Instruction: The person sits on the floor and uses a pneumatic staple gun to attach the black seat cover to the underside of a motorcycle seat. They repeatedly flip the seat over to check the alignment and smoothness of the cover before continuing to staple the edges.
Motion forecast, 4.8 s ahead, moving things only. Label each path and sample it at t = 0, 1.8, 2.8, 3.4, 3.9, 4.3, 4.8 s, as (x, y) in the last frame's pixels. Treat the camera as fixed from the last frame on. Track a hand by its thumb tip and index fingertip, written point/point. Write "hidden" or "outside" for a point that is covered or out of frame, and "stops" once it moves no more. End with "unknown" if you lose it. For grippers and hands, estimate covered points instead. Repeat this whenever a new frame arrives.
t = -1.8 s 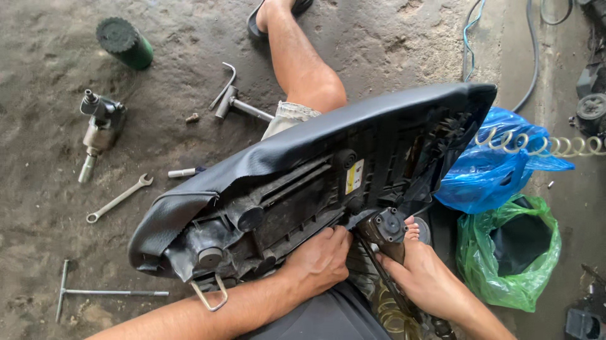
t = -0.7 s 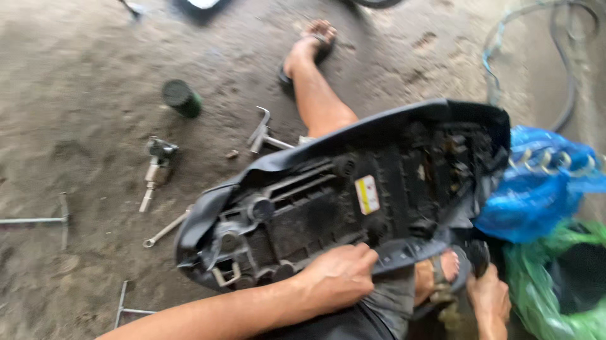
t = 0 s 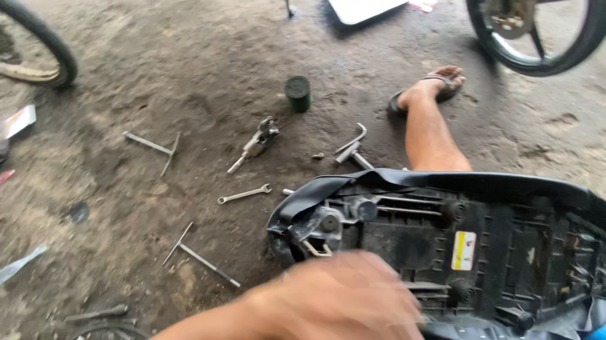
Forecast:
black motorcycle seat with cover: hidden (549, 292) (536, 260) (526, 265) (505, 253) (483, 250) (531, 287)
left hand: (379, 318)/(408, 315) (379, 124)/(388, 148) (497, 200)/(484, 165) (477, 189)/(465, 188) (466, 179)/(448, 162) (455, 174)/(441, 174) (508, 223)/(505, 200)

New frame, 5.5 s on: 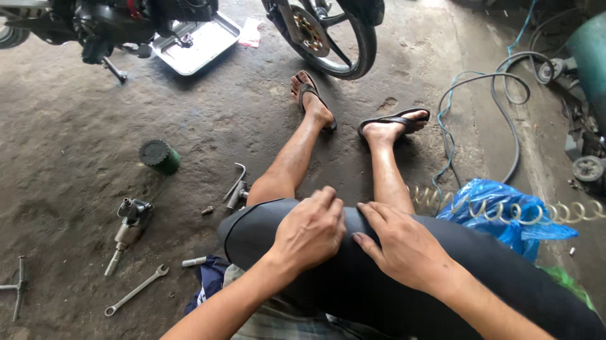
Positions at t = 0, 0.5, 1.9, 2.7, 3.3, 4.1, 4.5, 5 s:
black motorcycle seat with cover: (398, 269) (381, 271) (352, 252) (347, 239) (354, 241) stops
pneumatic staple gun: hidden hidden (440, 327) (440, 327) (440, 327) (436, 333) (437, 325) (448, 316)
left hand: (343, 218)/(336, 217) (334, 223)/(325, 224) (351, 327)/(367, 311) (342, 326)/(345, 314) (357, 331)/(351, 318) (351, 328)/(345, 323) (355, 330)/(352, 323) (361, 331)/(354, 322)
right hand: (355, 237)/(360, 203) (345, 228)/(353, 225) (375, 323)/(372, 308) (372, 297)/(368, 288) (381, 302)/(377, 291) (395, 322)/(414, 325) (424, 327)/(436, 328) (432, 320)/(439, 333)

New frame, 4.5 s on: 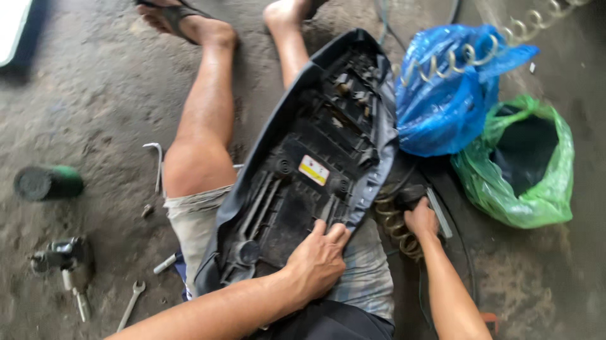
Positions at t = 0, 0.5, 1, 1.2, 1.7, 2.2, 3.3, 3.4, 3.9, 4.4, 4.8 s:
black motorcycle seat with cover: (303, 179) (306, 178) (309, 180) (309, 181) (313, 183) (315, 183) (312, 183) (312, 182) (310, 183) stops
pneumatic staple gun: (421, 206) (422, 218) (383, 211) (377, 210) (365, 211) (367, 212) (364, 218) (364, 218) (361, 222) (387, 244) (392, 236)
right hand: (410, 213)/(421, 207) (408, 226)/(418, 234) (377, 220)/(401, 230) (373, 221)/(396, 229) (369, 226)/(394, 230) (370, 228)/(393, 232) (367, 236)/(385, 241) (366, 236)/(383, 241) (362, 239)/(380, 246) (379, 254)/(397, 263) (383, 246)/(400, 255)

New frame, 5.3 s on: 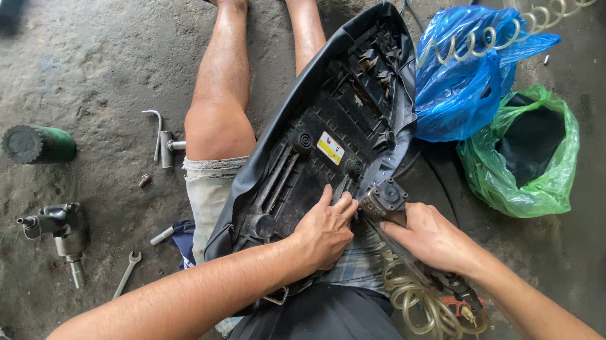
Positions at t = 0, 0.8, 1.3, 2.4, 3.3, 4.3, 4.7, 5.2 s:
pneumatic staple gun: (396, 213) (384, 214) (383, 210) (374, 217) (417, 219) (413, 234) stops
left hand: (333, 245)/(337, 219) (334, 265)/(338, 228) (334, 257)/(332, 231) (336, 262)/(344, 236) (344, 259)/(345, 227) (338, 249)/(344, 225) stops
right hand: (383, 218)/(398, 236) (379, 226)/(385, 236) (376, 218)/(395, 234) (371, 234)/(387, 240) (405, 230)/(423, 243) (373, 209)/(363, 204) (370, 203)/(367, 198) (371, 189)/(372, 179)

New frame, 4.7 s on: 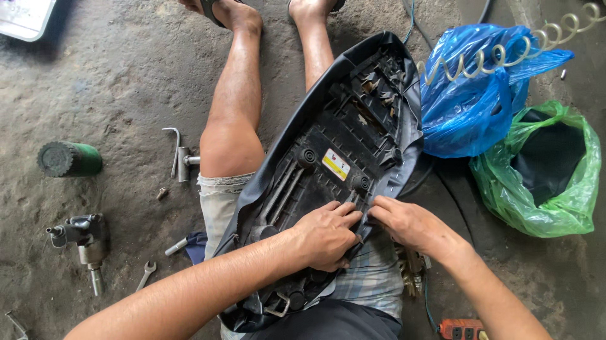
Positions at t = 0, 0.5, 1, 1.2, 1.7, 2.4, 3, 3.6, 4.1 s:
black motorcycle seat with cover: (322, 179) (322, 179) (322, 181) (323, 182) (349, 176) (290, 230) (274, 218) (267, 215) (267, 215)
left hand: (344, 265)/(349, 242) (344, 264)/(349, 242) (346, 256)/(354, 241) (356, 238)/(363, 221) (316, 145)/(322, 143) unknown
right hand: (377, 219)/(374, 215) (378, 206)/(379, 196) (341, 251)/(341, 256) (343, 247)/(350, 256) (386, 224)/(403, 244) (379, 206)/(381, 207) (373, 192)/(374, 193) (377, 194)/(390, 193) (390, 207)/(385, 208)

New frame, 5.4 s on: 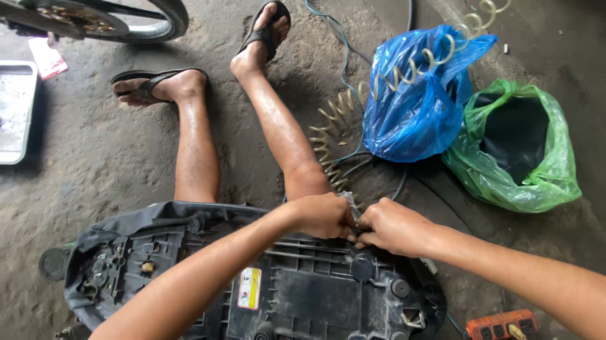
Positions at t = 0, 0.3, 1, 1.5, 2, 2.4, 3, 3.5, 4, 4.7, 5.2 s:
black motorcycle seat with cover: (251, 283) (253, 282) (242, 274) (239, 279) (229, 285) (228, 286) (228, 285) (228, 289) (226, 290) (226, 285) (227, 284)
pneumatic staple gun: (428, 265) (428, 265) (428, 265) (404, 244) (437, 208) (388, 226) (374, 224) (370, 224) (368, 225) (382, 217) (358, 212)
left hand: (358, 236)/(346, 235) (349, 232)/(340, 229) (342, 230)/(337, 229) (336, 234)/(334, 231) (334, 235)/(327, 227) (333, 235)/(330, 222) (338, 230)/(334, 223) (336, 232)/(333, 221) (333, 233)/(332, 220) (330, 234)/(333, 226) (336, 229)/(335, 224)
right hand: (360, 239)/(363, 239) (360, 239)/(361, 237) (347, 242)/(349, 232) (394, 252)/(408, 227) (428, 224)/(429, 210) (392, 222)/(391, 224) (367, 220)/(377, 221) (364, 221)/(374, 219) (363, 222)/(372, 219) (392, 208)/(381, 213) (362, 208)/(361, 211)

